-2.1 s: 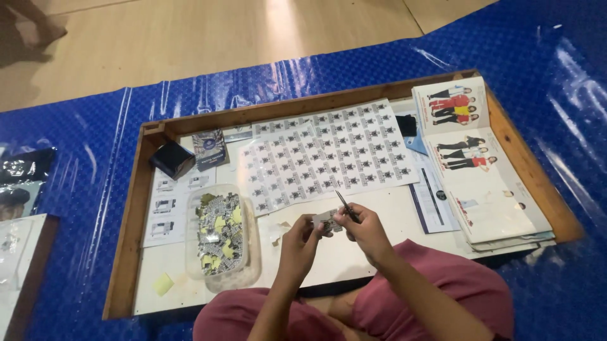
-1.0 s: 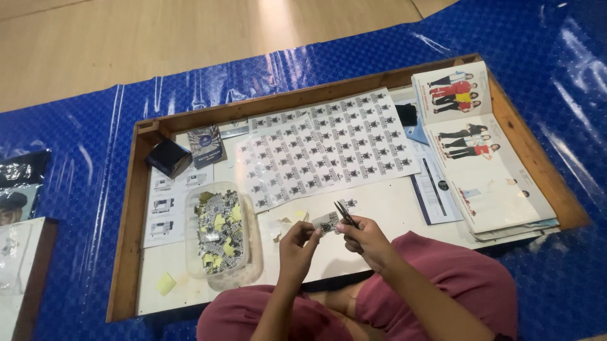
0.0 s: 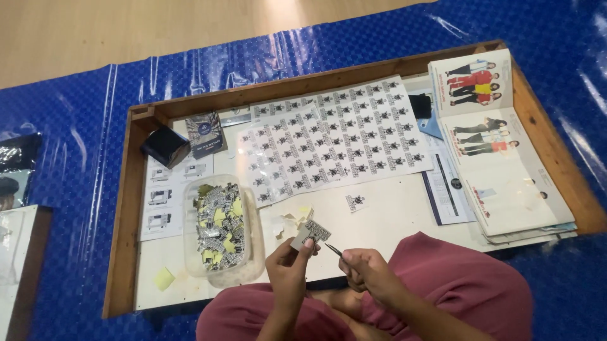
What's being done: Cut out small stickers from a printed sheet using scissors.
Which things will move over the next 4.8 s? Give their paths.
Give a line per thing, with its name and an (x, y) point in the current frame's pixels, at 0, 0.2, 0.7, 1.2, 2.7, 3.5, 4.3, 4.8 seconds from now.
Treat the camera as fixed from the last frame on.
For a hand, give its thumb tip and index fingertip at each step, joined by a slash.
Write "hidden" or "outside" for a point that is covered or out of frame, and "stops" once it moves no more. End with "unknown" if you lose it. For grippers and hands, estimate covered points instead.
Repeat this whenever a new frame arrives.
black thread snips: (340, 254) (338, 252) (340, 254) (340, 254) (341, 253) (358, 237) (366, 236) (348, 243)
grey printed sticker piece: (311, 236) (314, 238) (316, 240) (316, 239) (318, 238) (319, 239) (329, 241) (325, 240)
left hand: (310, 241)/(315, 242) (314, 242)/(317, 248) (316, 244)/(320, 250) (316, 243)/(319, 248) (317, 243)/(321, 249) (318, 243)/(321, 247) (329, 246)/(332, 255) (324, 245)/(328, 255)
right hand: (343, 253)/(358, 275) (342, 253)/(353, 276) (344, 253)/(357, 275) (343, 253)/(360, 274) (344, 254)/(358, 272) (352, 246)/(351, 253) (355, 243)/(351, 242) (355, 244)/(359, 269)

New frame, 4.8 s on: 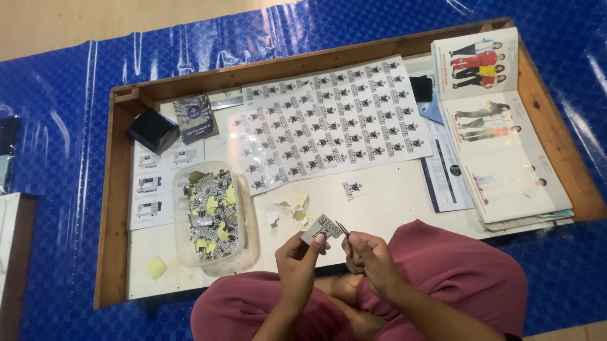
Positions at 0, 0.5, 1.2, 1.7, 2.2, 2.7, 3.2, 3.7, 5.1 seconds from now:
black thread snips: (346, 234) (375, 221) (372, 220) (379, 219) (378, 218) (362, 224) (337, 241) stops
grey printed sticker piece: (322, 231) (323, 231) (340, 225) (345, 220) (344, 217) (329, 215) (329, 218) (334, 221) (334, 221)
left hand: (321, 236)/(325, 247) (323, 236)/(327, 248) (320, 233)/(319, 230) (321, 230)/(322, 229) (324, 231)/(326, 231) (320, 230)/(321, 233) (320, 232)/(322, 239) (326, 235)/(326, 242) (326, 235)/(324, 244)
right hand: (353, 235)/(357, 260) (378, 225)/(363, 236) (357, 229)/(360, 231) (362, 225)/(367, 229) (361, 223)/(366, 227) (373, 220)/(353, 235) (340, 243)/(347, 261) (340, 240)/(350, 261) (341, 239)/(352, 259)

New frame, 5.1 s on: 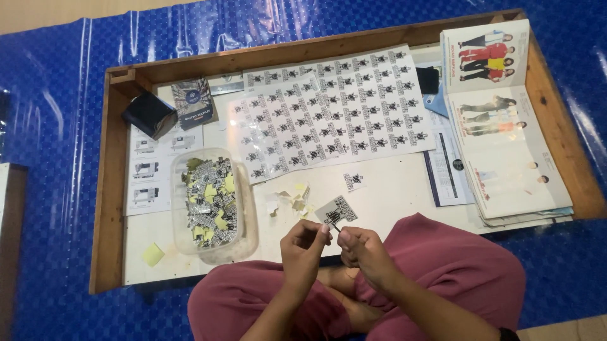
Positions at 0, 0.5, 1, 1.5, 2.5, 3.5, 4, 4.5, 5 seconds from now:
black thread snips: (339, 230) (339, 229) (340, 230) (340, 229) (339, 230) (340, 225) (340, 230) (346, 243) (338, 231)
grey printed sticker piece: (336, 212) (339, 213) (339, 213) (340, 213) (343, 221) (352, 220) (344, 227) (330, 219) (331, 219)
left hand: (327, 226)/(325, 235) (331, 228)/(328, 237) (331, 229)/(329, 237) (333, 229)/(328, 238) (331, 231)/(328, 238) (332, 228)/(331, 231) (330, 233)/(327, 233) (314, 228)/(312, 229) (322, 231)/(318, 233)
right hand: (342, 230)/(352, 250) (343, 230)/(352, 250) (344, 230)/(353, 250) (343, 230)/(352, 250) (340, 231)/(353, 245) (345, 226)/(350, 246) (337, 229)/(350, 243) (348, 243)/(356, 256) (341, 230)/(354, 249)

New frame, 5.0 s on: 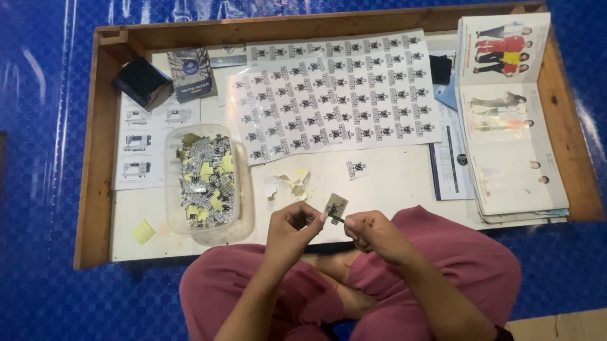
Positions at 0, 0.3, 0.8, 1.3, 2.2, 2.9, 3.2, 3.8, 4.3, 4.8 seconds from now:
black thread snips: (340, 220) (340, 219) (337, 215) (334, 220) (336, 219) (334, 220) (334, 219) (331, 204) (383, 183) (387, 182)
grey printed sticker piece: (335, 207) (338, 207) (345, 210) (351, 217) (345, 215) (345, 215) (347, 214) (345, 200) (329, 211) (329, 211)
left hand: (325, 219)/(321, 221) (327, 217)/(324, 220) (332, 220)/(329, 221) (330, 226)/(329, 223) (332, 224)/(330, 224) (329, 225)/(328, 224) (332, 224)/(331, 224) (331, 211)/(329, 210) (298, 199)/(294, 197) (319, 199)/(316, 191)
right hand: (344, 219)/(356, 239) (344, 217)/(350, 239) (338, 213)/(351, 232) (331, 225)/(339, 229) (339, 216)/(360, 230) (335, 218)/(358, 232) (335, 218)/(356, 231) (336, 203)/(336, 221) (390, 175)/(375, 191) (395, 174)/(379, 188)

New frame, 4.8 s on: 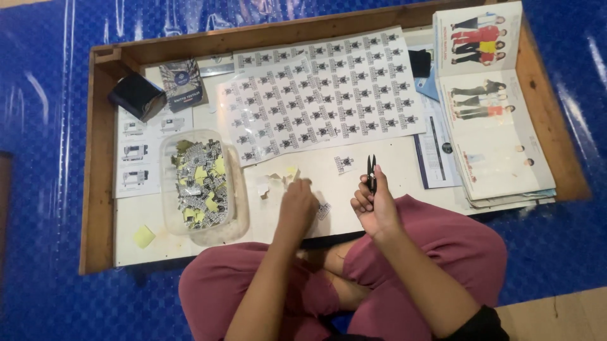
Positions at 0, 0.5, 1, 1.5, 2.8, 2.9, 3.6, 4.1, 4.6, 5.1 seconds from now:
black thread snips: (371, 174) (377, 175) (382, 170) (370, 151) (346, 185) (343, 187) (350, 193) (331, 198) (324, 210) (325, 211)
grey printed sticker piece: (322, 209) (326, 205) (329, 200) (321, 196) (326, 197) (322, 197) (317, 201) (306, 206) (308, 209) (308, 210)
left hand: (310, 197)/(308, 190) (322, 207)/(313, 195) (328, 204)/(318, 196) (327, 205)/(316, 200) (317, 196)/(319, 194) (323, 198)/(320, 196) (327, 202)/(325, 201) (314, 205)/(313, 211) (319, 214)/(312, 223) (319, 214)/(314, 224)
right hand: (378, 166)/(364, 180) (383, 166)/(370, 180) (391, 161)/(373, 177) (369, 162)/(360, 173) (333, 191)/(335, 188) (329, 194)/(334, 195) (335, 199)/(336, 206) (340, 197)/(338, 219) (331, 209)/(346, 226) (330, 211)/(345, 227)

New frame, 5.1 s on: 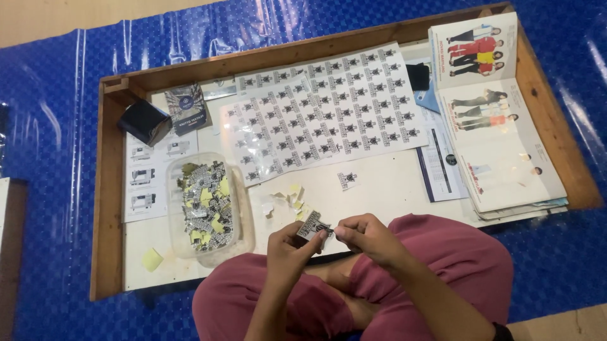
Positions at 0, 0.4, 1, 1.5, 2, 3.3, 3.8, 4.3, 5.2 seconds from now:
black thread snips: (329, 229) (329, 227) (330, 222) (330, 223) (329, 224) (330, 222) (328, 219) (328, 218) (356, 195)
grey printed sticker piece: (313, 228) (313, 227) (316, 220) (317, 221) (316, 220) (318, 226) (321, 229) stops
left hand: (324, 232)/(319, 242) (324, 232)/(320, 239) (324, 225)/(324, 229) (326, 228)/(325, 232) (326, 228)/(325, 232) (330, 226)/(328, 230) (328, 224)/(322, 237) (328, 224)/(323, 233) (332, 224)/(328, 231)
right hand: (334, 229)/(350, 245) (334, 229)/(353, 243) (336, 221)/(348, 241) (335, 222)/(349, 239) (334, 223)/(345, 241) (335, 222)/(350, 239) (336, 219)/(352, 236) (336, 218)/(344, 236) (364, 194)/(350, 207)

